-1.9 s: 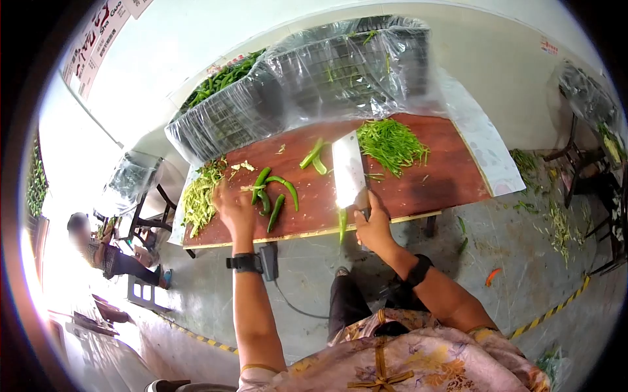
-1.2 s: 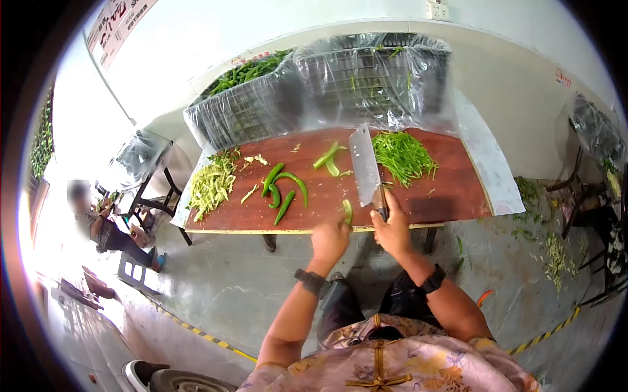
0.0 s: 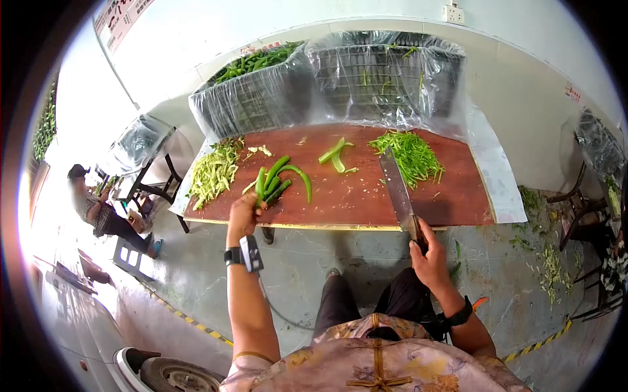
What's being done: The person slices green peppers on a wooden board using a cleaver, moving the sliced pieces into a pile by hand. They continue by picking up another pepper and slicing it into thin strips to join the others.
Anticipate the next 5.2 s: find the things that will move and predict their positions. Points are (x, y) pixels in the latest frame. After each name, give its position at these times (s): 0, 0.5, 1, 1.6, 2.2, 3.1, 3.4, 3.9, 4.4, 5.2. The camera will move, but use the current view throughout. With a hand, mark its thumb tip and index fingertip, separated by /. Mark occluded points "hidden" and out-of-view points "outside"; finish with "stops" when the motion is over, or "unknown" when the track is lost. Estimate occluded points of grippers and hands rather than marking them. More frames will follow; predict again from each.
steel cleaver: (397, 191) (399, 190) (389, 207) (385, 214) (383, 224) (377, 220) (379, 216) (376, 213) (367, 209) (363, 204)
pale green pepper half: (260, 183) (343, 198) (337, 205) (335, 199) (335, 203) (330, 203) (330, 202) (334, 207) (330, 206) (335, 211)
left hand: (253, 189)/(261, 195) (335, 210)/(334, 206) (332, 213)/(333, 208) (331, 208)/(328, 205) (339, 218)/(334, 214) (343, 224)/(337, 216) (340, 216)/(335, 213) (330, 208)/(332, 193) (329, 209)/(323, 181) (329, 212)/(320, 178)
right hand: (413, 242)/(420, 217) (416, 244)/(421, 220) (422, 260)/(420, 234) (416, 263)/(416, 238) (413, 268)/(404, 246) (404, 266)/(389, 246) (409, 262)/(394, 242) (406, 259)/(388, 239) (393, 255)/(382, 237) (383, 246)/(375, 229)

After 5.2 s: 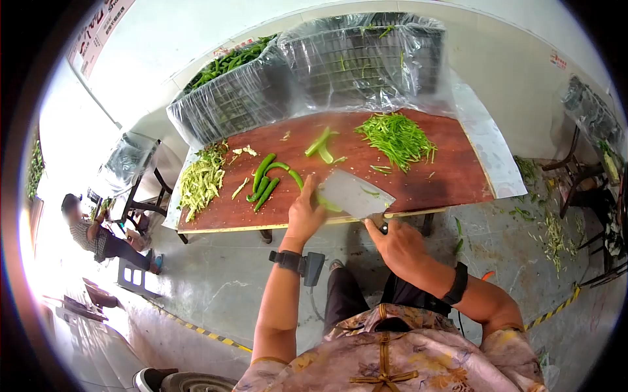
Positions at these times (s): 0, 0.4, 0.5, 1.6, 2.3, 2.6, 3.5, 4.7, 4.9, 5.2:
steel cleaver: (355, 194) (349, 187) (352, 187) (355, 215) (356, 214) (356, 214) (383, 212) (381, 218) (380, 215) (374, 216)
pale green pepper half: (328, 204) (327, 201) (326, 202) (321, 192) (315, 192) (320, 191) (306, 132) stops
slender green pepper half: (298, 179) (298, 179) (298, 179) (298, 179) (298, 179) (298, 179) (298, 179) (336, 201) (331, 203) (329, 204)
left hand: (322, 205)/(308, 172) (321, 203)/(305, 170) (320, 202)/(306, 171) (314, 190)/(306, 189) (274, 183)/(273, 182) (314, 193)/(312, 185) (286, 157)/(281, 150) (332, 211)/(333, 210) (331, 217)/(329, 211) (332, 222)/(330, 213)
right hand: (381, 235)/(371, 219) (375, 226)/(361, 208) (381, 223)/(367, 204) (396, 243)/(385, 227) unknown

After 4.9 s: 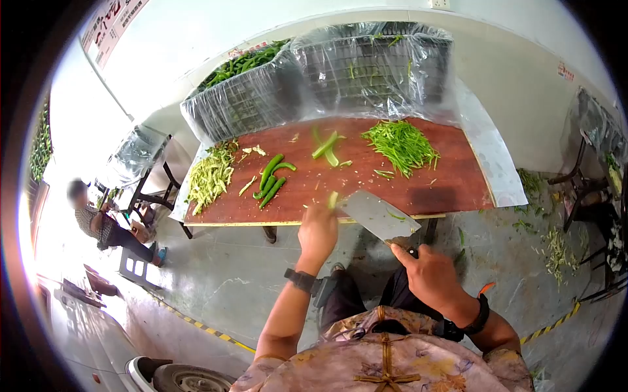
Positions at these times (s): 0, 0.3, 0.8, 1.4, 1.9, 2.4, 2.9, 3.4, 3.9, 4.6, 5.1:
steel cleaver: (380, 217) (374, 217) (368, 210) (364, 207) (356, 203) (342, 196) (355, 190) (354, 194) (344, 193) (349, 185) (389, 203)
slender green pepper half: (333, 201) (332, 201) (322, 198) (322, 197) (319, 197) (322, 199) (324, 200) (327, 201) (328, 203) (328, 199) (330, 133)
left hand: (333, 217)/(332, 211) (334, 222)/(333, 213) (335, 223)/(334, 212) (334, 218)/(334, 213) (335, 217)/(334, 213) (334, 217)/(333, 215) (334, 217)/(334, 212) (334, 217)/(333, 211) (333, 217)/(332, 211) (337, 218)/(335, 208) (311, 142)/(309, 136)
right hand: (412, 264)/(396, 245) (408, 265)/(390, 246) (403, 255)/(383, 236) (396, 254)/(377, 236) (385, 248)/(367, 229) (368, 238)/(353, 220) (387, 230)/(374, 213) (393, 230)/(370, 215) (379, 232)/(359, 214) (385, 219)/(366, 203) (426, 248)/(415, 230)

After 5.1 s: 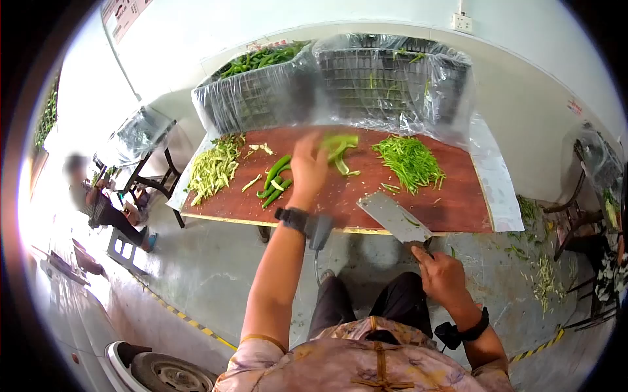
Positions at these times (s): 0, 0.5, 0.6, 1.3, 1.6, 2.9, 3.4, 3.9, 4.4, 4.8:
steel cleaver: (394, 218) (387, 214) (388, 210) (387, 223) (384, 224) (380, 221) (376, 219) (376, 228) (366, 220) (363, 223)
slender green pepper half: (341, 141) (369, 139) stops
straight green pepper: (277, 193) (277, 189) (276, 188) (351, 211) (356, 212) (355, 210) (354, 210) (348, 211) (346, 209) (341, 209)
left hand: (325, 148)/(323, 142) (274, 197)/(270, 190) (273, 196)/(270, 189) (341, 214)/(345, 206) (350, 215)/(351, 207) (347, 211)/(353, 206) (345, 211)/(354, 205) (334, 213)/(337, 208) (332, 213)/(337, 207) (321, 212)/(325, 207)
right hand: (425, 265)/(417, 247) (419, 263)/(414, 243) (416, 258)/(416, 237) (408, 256)/(402, 257) (404, 259)/(398, 260) (397, 255)/(389, 258) (392, 255)/(387, 257) (392, 267)/(389, 266) (381, 257)/(380, 259) (379, 257)/(377, 260)

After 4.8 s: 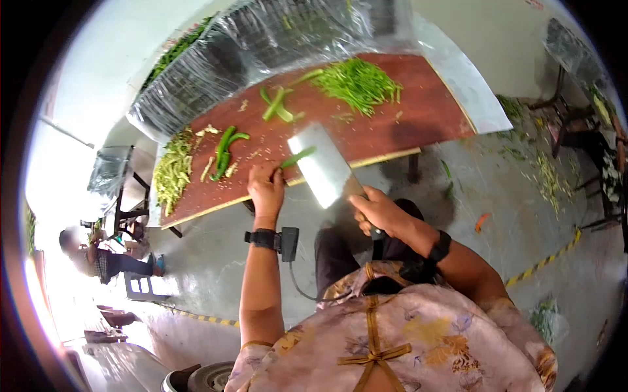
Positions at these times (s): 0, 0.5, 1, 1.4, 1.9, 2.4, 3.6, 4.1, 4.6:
steel cleaver: (321, 165) (302, 166) (297, 165) (297, 165) (307, 140) (337, 118) (321, 116) (325, 119) (326, 114)
straight green pepper: (296, 158) (297, 158) (296, 156) (268, 140) (285, 163) (309, 155) stops
left hand: (277, 169)/(278, 163) (276, 169)/(279, 161) (281, 166)/(278, 162) (268, 160)/(265, 160) (257, 158)/(253, 151) (312, 167)/(307, 168) (312, 164)/(307, 158) stops
right hand: (350, 195)/(350, 199) (331, 198)/(332, 197) (323, 196)/(325, 196) (322, 195)/(324, 195) (340, 180)/(340, 179) (357, 162)/(356, 157) (328, 166)/(332, 159) (330, 170)/(333, 164) (329, 159)/(332, 155)

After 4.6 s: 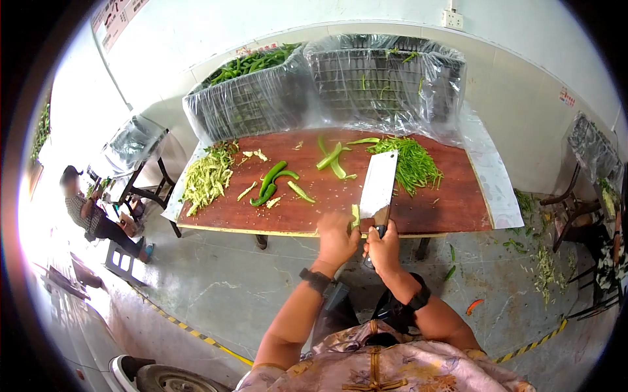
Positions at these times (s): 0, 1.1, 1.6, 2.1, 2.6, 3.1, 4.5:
steel cleaver: (380, 184) (375, 181) (371, 173) (369, 173) (383, 173) (384, 180) (374, 185)
straight green pepper: (355, 216) (356, 215) (356, 215) (355, 215) (363, 217) (365, 226) (362, 225)
right hand: (370, 224)/(373, 222) (371, 224)/(375, 218) (370, 213)/(372, 206) (369, 213)/(372, 206) (390, 222)/(391, 211) (392, 232)/(392, 220) (391, 238)/(390, 228)

